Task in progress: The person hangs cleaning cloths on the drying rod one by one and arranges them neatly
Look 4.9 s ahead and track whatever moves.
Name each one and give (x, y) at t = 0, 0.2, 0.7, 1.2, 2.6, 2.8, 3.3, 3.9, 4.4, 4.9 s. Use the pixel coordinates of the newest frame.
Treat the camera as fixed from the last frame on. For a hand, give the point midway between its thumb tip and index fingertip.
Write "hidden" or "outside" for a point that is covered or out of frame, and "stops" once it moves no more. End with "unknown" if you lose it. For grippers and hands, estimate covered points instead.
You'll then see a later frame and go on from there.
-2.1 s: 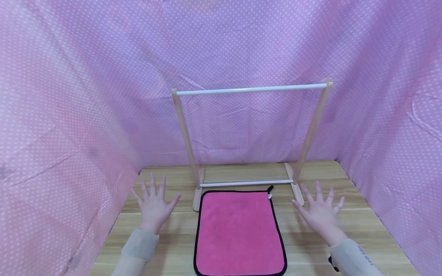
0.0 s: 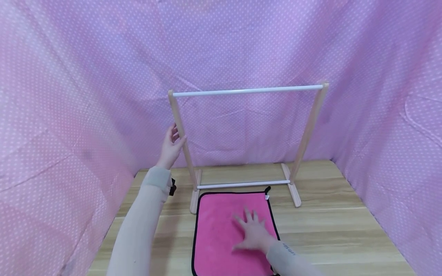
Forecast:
pink cleaning cloth with black trim: (236, 232) (236, 232) (236, 232) (235, 231) (230, 236) (230, 236) (230, 233) (232, 224) (234, 217) (236, 194)
right hand: (231, 234) (228, 237) (227, 238) (227, 240) (230, 248) (232, 244) (233, 238) (231, 224) (233, 216) (237, 194)

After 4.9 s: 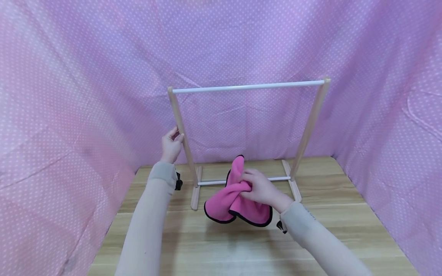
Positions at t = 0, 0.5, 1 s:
pink cleaning cloth with black trim: (236, 192) (236, 165) (234, 138)
right hand: (238, 191) (238, 162) (239, 133)

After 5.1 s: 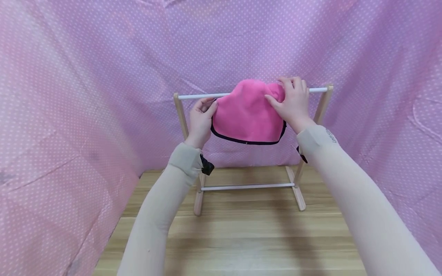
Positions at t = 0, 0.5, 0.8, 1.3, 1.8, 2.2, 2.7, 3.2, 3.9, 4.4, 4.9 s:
pink cleaning cloth with black trim: (249, 110) (246, 108) (252, 109) (245, 99) (237, 109) (239, 110) (239, 110) (243, 111) (250, 114) stops
left hand: (215, 98) (214, 94) (220, 94) (200, 80) (185, 93) (186, 98) (187, 104) (190, 105) (196, 113) stops
right hand: (272, 86) (284, 90) (281, 90) (282, 77) (279, 88) (285, 88) (292, 96) (293, 94) (301, 95) (300, 103) (302, 102)

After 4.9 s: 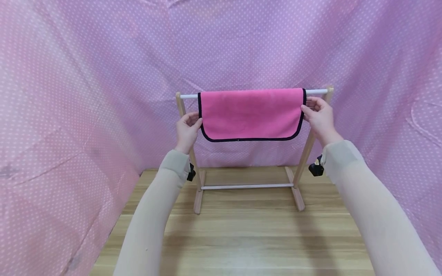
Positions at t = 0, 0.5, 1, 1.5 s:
left hand: (199, 115) (199, 117) (198, 122) (201, 134)
right hand: (303, 102) (300, 111) (299, 119) (296, 133)

